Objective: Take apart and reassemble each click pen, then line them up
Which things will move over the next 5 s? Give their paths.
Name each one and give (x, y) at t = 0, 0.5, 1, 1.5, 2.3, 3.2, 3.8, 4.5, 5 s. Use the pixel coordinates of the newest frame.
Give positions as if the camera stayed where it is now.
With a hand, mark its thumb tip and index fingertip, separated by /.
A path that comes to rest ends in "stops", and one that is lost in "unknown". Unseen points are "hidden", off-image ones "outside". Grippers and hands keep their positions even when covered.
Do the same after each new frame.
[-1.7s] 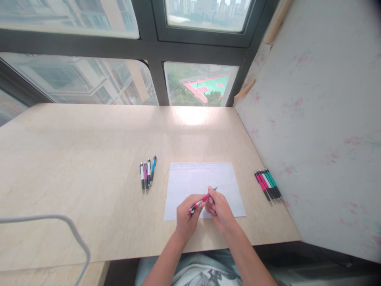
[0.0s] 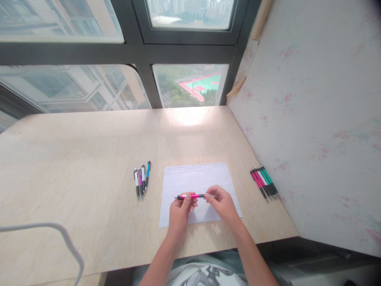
pink pen barrel: (187, 196) (187, 198) (187, 200) (188, 202) (190, 203) (187, 205) stops
black pen grip and tip section: (205, 195) (205, 197) (205, 199) (206, 201) (210, 203) (204, 204) (204, 205) (207, 205) (208, 206)
left hand: (190, 195)/(194, 195) (190, 196)/(194, 196) (190, 198)/(194, 198) (192, 200)/(197, 200) (194, 202)/(198, 202) stops
right hand: (206, 195)/(207, 195) (204, 197)/(206, 197) (205, 201)/(205, 199) (209, 194)/(208, 202) (208, 206)/(209, 203) (207, 201)/(206, 205) (207, 202)/(206, 205) (205, 209)/(206, 209) (205, 209)/(205, 208)

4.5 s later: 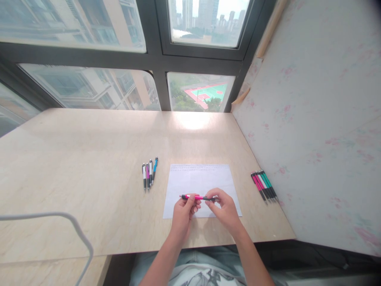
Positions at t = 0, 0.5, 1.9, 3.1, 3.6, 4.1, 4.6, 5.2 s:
pink pen barrel: (191, 197) (191, 198) (190, 197) (188, 197) (188, 196) (184, 194) (179, 191) (181, 191)
black pen grip and tip section: (210, 199) (211, 199) (208, 198) (212, 197) (219, 195) (221, 192) (220, 185) (217, 183)
thin ink refill: hidden hidden hidden (202, 196) (205, 195) (198, 192) (191, 188) (194, 190)
left hand: (195, 194)/(199, 196) (195, 195)/(199, 197) (195, 195)/(199, 195) (191, 194)/(195, 195) (190, 194)/(194, 194) (184, 194)/(185, 195) (178, 191)/(179, 191) (181, 191)/(183, 191)
right hand: (208, 202)/(209, 202) (208, 202)/(208, 201) (211, 195)/(209, 201) (212, 196)/(210, 198) (216, 194)/(217, 195) (219, 192)/(221, 190) (221, 186)/(220, 185) (219, 185)/(219, 182)

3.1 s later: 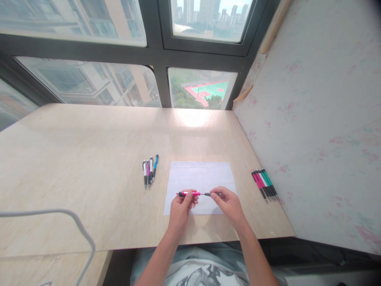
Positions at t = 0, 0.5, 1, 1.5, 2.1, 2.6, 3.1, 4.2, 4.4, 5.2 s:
pink pen barrel: (189, 194) (188, 193) (184, 192) (179, 188) (181, 189) stops
black pen grip and tip section: (213, 195) (220, 192) (224, 190) (221, 183) (217, 181) (220, 179) (219, 180) (219, 177) (218, 177) (215, 176)
thin ink refill: (202, 194) (205, 192) (198, 190) (191, 185) (194, 187) (195, 187) (196, 187) stops
left hand: (192, 192)/(196, 192) (191, 192)/(194, 192) (184, 191)/(186, 192) (178, 189)/(179, 188) (181, 188)/(184, 189) (182, 188)/(184, 188) stops
right hand: (212, 194)/(211, 195) (217, 192)/(217, 193) (220, 190)/(222, 188) (221, 184)/(220, 183) (219, 183)/(219, 180) (221, 181)/(221, 180) (220, 181)/(220, 180) (220, 179)/(220, 177) (219, 178)/(220, 177) (216, 180)/(214, 179)

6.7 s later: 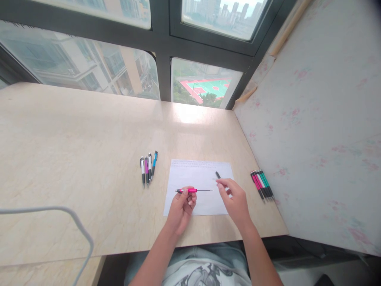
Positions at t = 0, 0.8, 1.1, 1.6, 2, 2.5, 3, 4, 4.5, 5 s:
pink pen barrel: (188, 191) (190, 192) (187, 191) (189, 192) (193, 191) (192, 189) (188, 188) (201, 187) (205, 180) (204, 179)
thin ink refill: (204, 190) (213, 197) (213, 184) stops
left hand: (188, 190)/(192, 190) (191, 191)/(195, 191) (188, 191)/(192, 190) (190, 191)/(193, 190) (197, 193)/(196, 190) (196, 190)/(196, 188) (189, 187)/(192, 187) (192, 191)/(191, 182) (190, 192)/(193, 189) (192, 192)/(193, 189)
right hand: (222, 186)/(215, 182) (225, 200)/(222, 204) (222, 193)/(221, 196) (216, 190)/(213, 191) (204, 192)/(201, 191) (208, 191)/(205, 189) (211, 183)/(207, 180) (209, 199)/(207, 200) (207, 189)/(208, 191) (212, 189)/(210, 191)

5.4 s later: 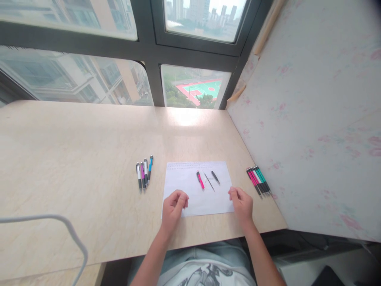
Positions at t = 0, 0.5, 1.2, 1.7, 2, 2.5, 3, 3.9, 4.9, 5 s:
pink pen barrel: (200, 180) (200, 180) (200, 180) (200, 180) (200, 180) (200, 180) (200, 180) (197, 185) (187, 184) (187, 184)
left hand: (185, 195)/(188, 202) (194, 203)/(194, 206) (194, 201)/(194, 206) (194, 201)/(194, 206) (194, 202)/(193, 206) (193, 202)/(193, 206) (194, 201)/(194, 205) (198, 192)/(197, 189) (185, 185)/(187, 183) (186, 185)/(187, 183)
right hand: (232, 189)/(230, 198) (225, 191)/(223, 198) (224, 191)/(223, 196) (223, 191)/(223, 196) (224, 191)/(223, 196) (223, 191)/(223, 196) (223, 186)/(222, 190) (206, 191)/(204, 191) (208, 180)/(204, 179) (208, 180)/(204, 181)

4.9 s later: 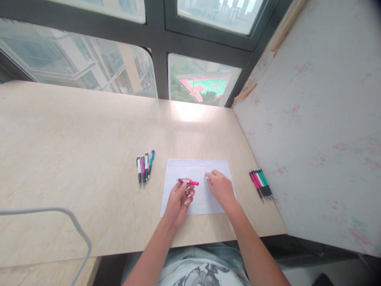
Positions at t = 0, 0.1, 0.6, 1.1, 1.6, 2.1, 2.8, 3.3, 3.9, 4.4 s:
thin ink refill: (209, 179) (209, 179) (209, 179) (209, 179) (209, 179) (209, 179) (205, 185) (195, 215) (198, 203) (215, 187)
left hand: (187, 184)/(189, 181) (188, 184)/(189, 182) (190, 184)/(191, 182) (193, 186)/(195, 185) (192, 186)/(195, 187) (190, 185)/(193, 184) stops
right hand: (210, 179)/(205, 177) (210, 179)/(206, 179) (209, 186)/(207, 186) (208, 189)/(204, 188) (203, 191)/(201, 192) (216, 189)/(212, 187) (214, 191)/(209, 190) (213, 193)/(209, 192) (205, 207)/(199, 205) (223, 187)/(222, 186)

